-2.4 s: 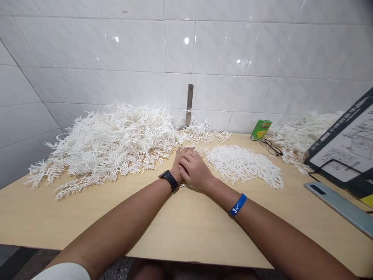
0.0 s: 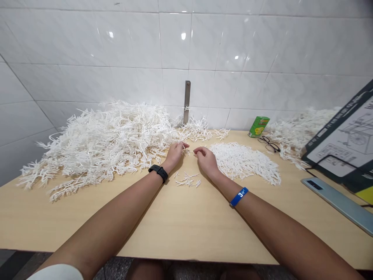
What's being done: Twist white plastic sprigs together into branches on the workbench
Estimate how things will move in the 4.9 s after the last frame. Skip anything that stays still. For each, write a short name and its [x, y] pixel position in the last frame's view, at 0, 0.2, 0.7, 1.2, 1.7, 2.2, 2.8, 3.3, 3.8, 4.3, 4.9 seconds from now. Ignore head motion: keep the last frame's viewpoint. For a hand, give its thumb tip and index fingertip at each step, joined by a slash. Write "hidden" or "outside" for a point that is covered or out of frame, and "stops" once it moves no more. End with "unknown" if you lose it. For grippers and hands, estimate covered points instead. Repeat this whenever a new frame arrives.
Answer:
small white plastic sprig: [188, 152] [178, 147] [175, 147] [183, 149] [190, 157] [192, 156] [188, 156] [191, 155] [189, 158] [192, 155] [186, 154]
left hand: [183, 143]/[188, 147] [176, 141]/[181, 142] [173, 139]/[177, 141] [182, 141]/[188, 144] [194, 148]/[200, 148] [198, 157]/[203, 154] [195, 148]/[199, 152] [197, 150]/[196, 161] [194, 147]/[198, 147] [196, 150]/[199, 148] [187, 142]/[189, 147]
right hand: [196, 153]/[193, 153] [178, 177]/[173, 185] [198, 149]/[195, 149] [205, 146]/[201, 148] [192, 149]/[189, 152] [193, 149]/[193, 154] [188, 155]/[190, 160] [191, 147]/[193, 158] [190, 152]/[191, 157] [194, 151]/[194, 156] [188, 158]/[192, 170]

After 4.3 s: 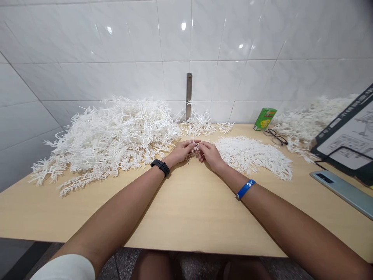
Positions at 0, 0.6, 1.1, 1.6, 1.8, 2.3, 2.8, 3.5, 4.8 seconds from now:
left hand: [199, 144]/[202, 143] [190, 136]/[192, 141] [200, 145]/[198, 152] [201, 146]/[200, 153] [197, 142]/[199, 145] [200, 146]/[201, 150] [196, 143]/[196, 150] [193, 140]/[197, 141] [195, 141]/[197, 146]
right hand: [197, 146]/[198, 150] [191, 153]/[195, 164] [198, 141]/[197, 148] [197, 142]/[201, 150] [194, 147]/[199, 153] [197, 144]/[198, 147] [197, 150]/[198, 154] [192, 150]/[195, 163] [196, 151]/[197, 157]

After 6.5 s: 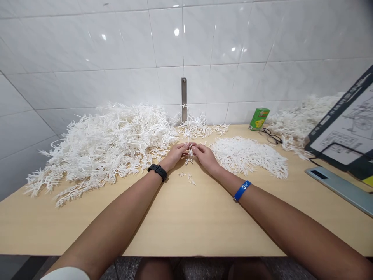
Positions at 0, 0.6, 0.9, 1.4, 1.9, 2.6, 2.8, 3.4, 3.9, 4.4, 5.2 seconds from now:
small white plastic sprig: [190, 153] [192, 153] [191, 152] [190, 156] [189, 155] [188, 157] [186, 158] [189, 156] [194, 152] [208, 143] [232, 128]
left hand: [192, 145]/[196, 146] [196, 148]/[199, 149] [195, 146]/[200, 147] [190, 143]/[191, 151] [187, 140]/[194, 145] [185, 139]/[188, 147] [182, 138]/[187, 144] [195, 145]/[199, 149] [195, 147]/[194, 158] [195, 149]/[199, 147] [180, 140]/[168, 132]
right hand: [193, 147]/[192, 151] [193, 147]/[192, 152] [191, 150]/[192, 155] [193, 151]/[196, 157] [195, 148]/[191, 155] [191, 153]/[193, 158] [188, 156]/[190, 166] [190, 154]/[192, 159] [195, 147]/[192, 151] [208, 142]/[206, 144] [229, 126]/[229, 130]

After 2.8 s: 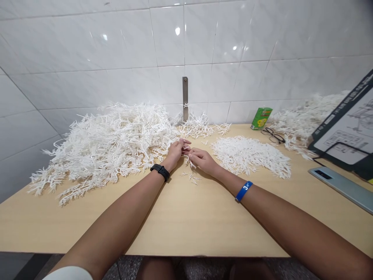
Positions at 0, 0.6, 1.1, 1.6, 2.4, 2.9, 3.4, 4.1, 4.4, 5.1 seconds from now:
small white plastic sprig: [188, 157] [191, 155] [196, 151] [210, 142] [234, 127] hidden hidden hidden hidden hidden
bunch of short white plastic bits: [191, 177] [191, 177] [191, 177] [191, 177] [191, 177] [191, 177] [191, 177] [198, 176] [195, 174] [199, 177]
left hand: [184, 137]/[189, 143] [196, 144]/[201, 148] [197, 147]/[196, 157] [197, 148]/[201, 147] [182, 140]/[169, 131] [178, 138]/[172, 135] unknown
right hand: [190, 155]/[192, 165] [192, 154]/[194, 159] [197, 146]/[194, 151] [210, 141]/[208, 143] [231, 125]/[231, 129] [256, 80]/[254, 83] [202, 132]/[207, 119] [197, 173]/[185, 168] [199, 172]/[188, 162] [201, 158]/[196, 161]

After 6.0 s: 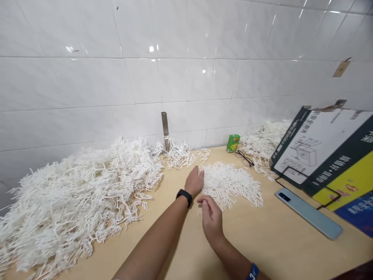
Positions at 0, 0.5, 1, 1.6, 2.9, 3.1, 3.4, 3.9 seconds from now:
branched white plastic sprig: hidden hidden hidden hidden hidden [140, 211] [146, 228] [150, 245]
left hand: [202, 170]/[197, 166] [196, 182]/[190, 175] [180, 200]/[177, 190] [163, 211]/[161, 199] [144, 221]/[142, 212] [146, 221]/[152, 222] [167, 238]/[170, 243] [155, 267]/[158, 255]
right hand: [204, 201]/[197, 203] [198, 202]/[192, 204] [188, 209]/[181, 210] [178, 236]/[168, 222] [181, 209]/[180, 196] [173, 213]/[172, 200] [158, 216]/[155, 211] [169, 246]/[159, 255]

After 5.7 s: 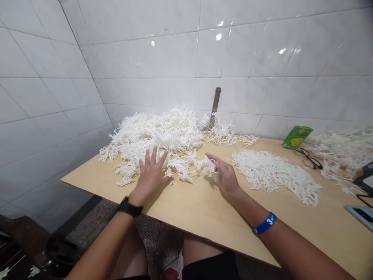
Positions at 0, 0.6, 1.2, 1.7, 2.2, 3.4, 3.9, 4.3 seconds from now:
branched white plastic sprig: [199, 166] [221, 173] [200, 170] [198, 164] [193, 173] [194, 177] [191, 178] [189, 178]
tangled clump of white plastic sprigs: [149, 156] [143, 128] [144, 136] [141, 148] stops
left hand: [169, 175]/[166, 153] [143, 114]/[143, 105] [155, 123]/[153, 109] [184, 169]/[183, 158] [197, 188]/[194, 178] [199, 194]/[201, 183] [201, 201]/[201, 209] [193, 189]/[193, 197]
right hand: [214, 164]/[213, 171] [242, 154]/[243, 159] [209, 164]/[213, 172] [211, 163]/[206, 162] [202, 185]/[196, 184] [202, 190]/[197, 189] [207, 202]/[208, 203] [222, 170]/[219, 169]

